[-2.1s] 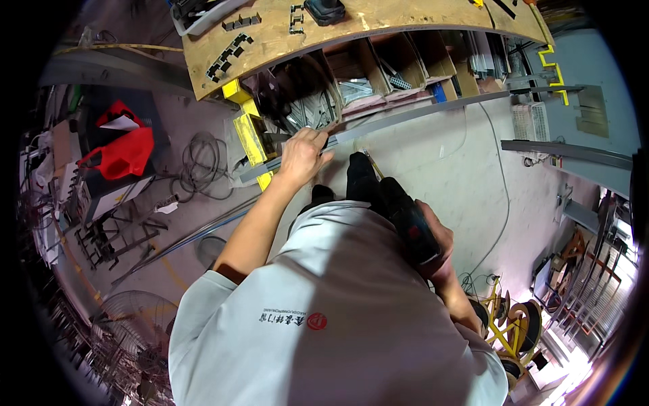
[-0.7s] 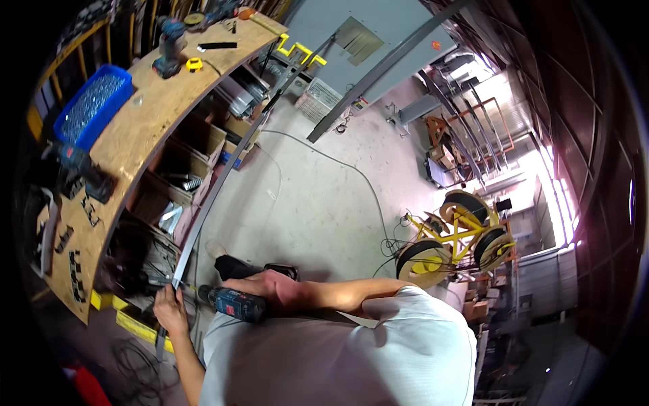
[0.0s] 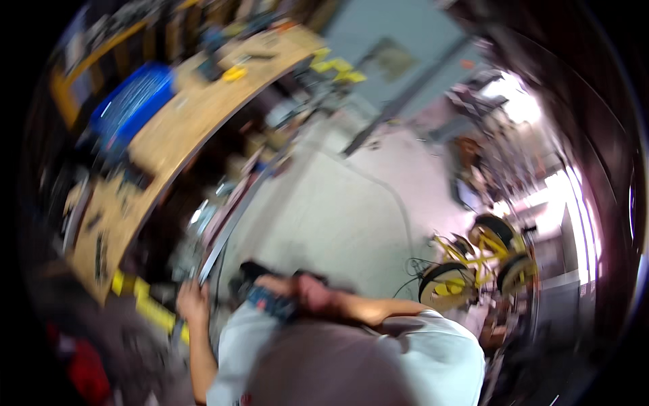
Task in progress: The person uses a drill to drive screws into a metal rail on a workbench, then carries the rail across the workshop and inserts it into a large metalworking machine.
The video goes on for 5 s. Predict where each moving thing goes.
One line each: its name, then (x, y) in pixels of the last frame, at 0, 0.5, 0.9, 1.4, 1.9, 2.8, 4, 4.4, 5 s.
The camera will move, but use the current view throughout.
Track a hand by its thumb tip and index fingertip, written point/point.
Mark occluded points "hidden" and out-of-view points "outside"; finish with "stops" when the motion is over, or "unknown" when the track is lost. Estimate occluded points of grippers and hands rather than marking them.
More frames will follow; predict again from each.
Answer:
blue cordless drill with yellow bit: (270, 301) (279, 288) (283, 280) (279, 279) (277, 280) hidden (260, 279) (255, 276) (241, 274)
long dark gray metal rail: (248, 193) (244, 204) (240, 211) stops
small silver screw: hidden (221, 266) (222, 260) (220, 260) (218, 260) hidden (212, 256) (211, 256) (208, 252)
left hand: (205, 286)/(196, 278) (220, 264)/(212, 259) stops
right hand: (275, 305)/(259, 290) (288, 294)/(273, 270) (289, 286)/(275, 262) stops

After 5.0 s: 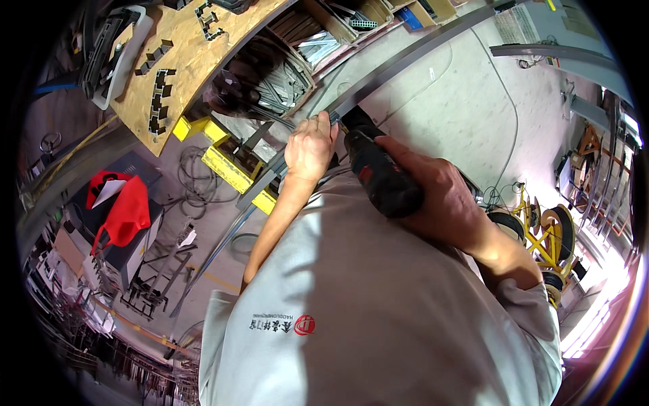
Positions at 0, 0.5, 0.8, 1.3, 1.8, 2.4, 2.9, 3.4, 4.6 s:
blue cordless drill with yellow bit: (381, 177) (363, 186) (362, 193) (360, 185) (357, 178) (411, 183) (452, 165) (478, 139) (513, 113)
long dark gray metal rail: (390, 69) (390, 71) (385, 77) (379, 82) (378, 82) (400, 63) (413, 53) (426, 43) (423, 14)
small silver screw: (340, 124) (337, 116) (335, 113) (332, 110) (331, 109) hidden hidden hidden hidden
left hand: (336, 126)/(324, 119) (337, 132)/(326, 118) (338, 135)/(326, 118) (339, 137)/(328, 117) (341, 137)/(328, 118) (338, 128)/(326, 123) (338, 118)/(328, 98) (328, 122)/(316, 99) outside
right hand: (393, 198)/(383, 135) (389, 193)/(369, 142) (387, 201)/(365, 150) (387, 195)/(359, 146) (385, 186)/(357, 143) (436, 207)/(409, 148) (454, 189)/(452, 140) (485, 152)/(478, 115) (513, 130)/(515, 98)

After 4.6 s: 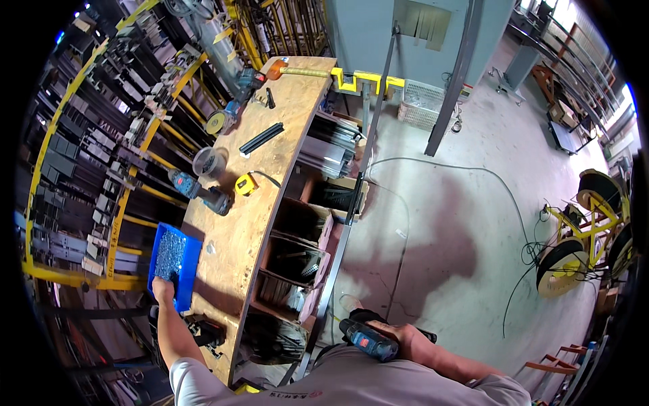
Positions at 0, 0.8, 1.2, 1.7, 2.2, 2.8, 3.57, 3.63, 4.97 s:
blue cordless drill with yellow bit: (371, 341) (357, 352) (353, 359) (351, 383) (366, 380) outside outside stops
long dark gray metal rail: (350, 221) (350, 221) (350, 221) (350, 221) (350, 221) (350, 221) (350, 221) (350, 221) (290, 383)
small silver screw: hidden hidden hidden (290, 344) (291, 389) outside outside (286, 405) outside
left hand: (164, 283)/(162, 281) (158, 274)/(160, 274) (153, 250)/(156, 256) (274, 340)/(276, 344) (281, 387)/(281, 388) outside (276, 404)/(278, 405) (276, 403)/(278, 404) outside
right hand: (377, 353)/(368, 327) (359, 365)/(349, 335) (358, 375)/(345, 345) (354, 397)/(342, 375) (360, 387)/(358, 380) outside outside stops

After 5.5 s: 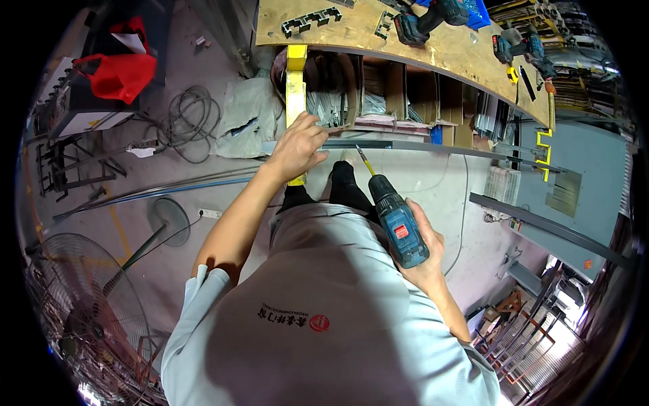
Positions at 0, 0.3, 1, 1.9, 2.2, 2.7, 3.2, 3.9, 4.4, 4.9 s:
blue cordless drill with yellow bit: (399, 223) (383, 212) (369, 192) (366, 185) (359, 182) (360, 194) (352, 191) (519, 147) (517, 58) (507, 47)
long dark gray metal rail: (431, 148) (422, 145) (409, 142) (404, 139) (398, 134) (391, 128) (394, 129) (434, 145) (451, 150) (444, 153)
small silver screw: (358, 148) (344, 154) (327, 146) (325, 146) (322, 143) (327, 145) hidden hidden hidden hidden
left hand: (323, 153)/(324, 137) (324, 154)/(324, 141) (327, 158)/(328, 144) (327, 161)/(328, 146) (329, 161)/(330, 147) (329, 161)/(330, 148) (327, 164)/(330, 150) (322, 161)/(314, 154) (358, 154)/(347, 148) (363, 150)/(351, 145)
right hand: (390, 237)/(411, 198) (382, 234)/(395, 189) (381, 219)/(383, 172) (378, 213)/(377, 167) (371, 206)/(367, 163) (375, 212)/(363, 160) (372, 204)/(358, 168) (482, 168)/(498, 137) (488, 55)/(492, 52) (472, 49)/(484, 44)

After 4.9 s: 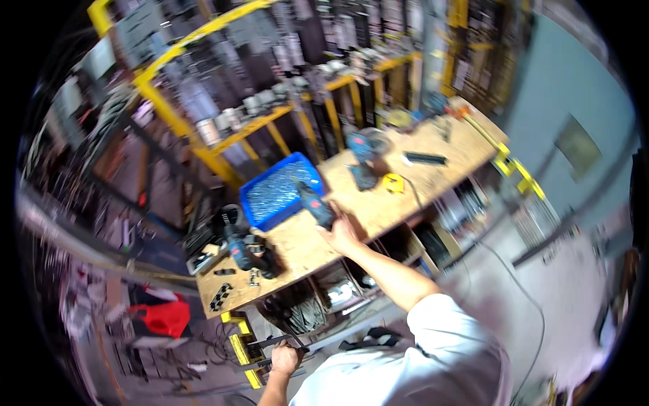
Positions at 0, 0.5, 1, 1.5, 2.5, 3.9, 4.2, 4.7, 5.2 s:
long dark gray metal rail: (390, 309) (440, 269) (463, 241) (518, 205) (584, 315) (621, 149) (618, 151) (613, 141) (614, 144)
left hand: (303, 356)/(293, 356) (334, 334)/(341, 346) (311, 326)/(321, 326) (378, 375)/(348, 372) (588, 321)/(580, 332) (618, 151)/(616, 150) (613, 142)/(610, 145) (609, 139)/(606, 144) (612, 156)/(610, 150)
right hand: (317, 230)/(328, 207) (451, 265)/(451, 248) (466, 247)/(468, 238) (515, 226)/(516, 218) (580, 303)/(558, 307) (599, 203)/(593, 208) (584, 268)/(581, 271) (577, 300)/(574, 299) (597, 284)/(595, 285)

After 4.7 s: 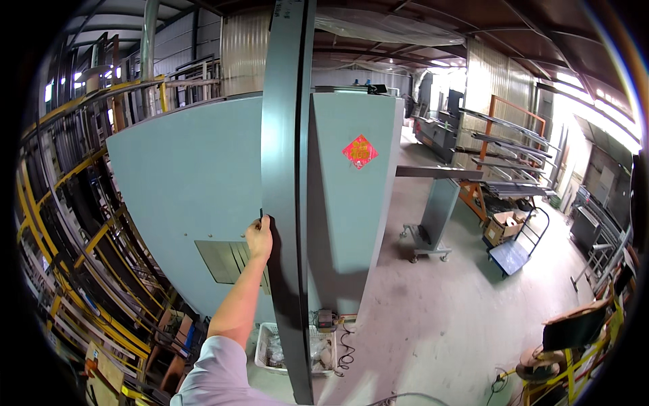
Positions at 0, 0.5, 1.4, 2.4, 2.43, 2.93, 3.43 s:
long dark gray metal rail: (284, 203) (276, 217) hidden hidden hidden hidden hidden
long dark gray metal rail: (436, 173) (436, 173) (436, 173) (403, 160) (403, 159) (404, 154) (387, 172)
left hand: (270, 215)/(271, 228) (281, 248)/(269, 243) (447, 231)/(444, 229) (359, 99)/(356, 102) (357, 99)/(354, 101) (342, 98)/(339, 103) (355, 98)/(357, 101)
right hand: outside (441, 352)/(440, 355) (486, 217)/(483, 221) (396, 177)/(397, 173) (396, 177)/(397, 173) (399, 179)/(399, 175) (380, 177)/(378, 186)

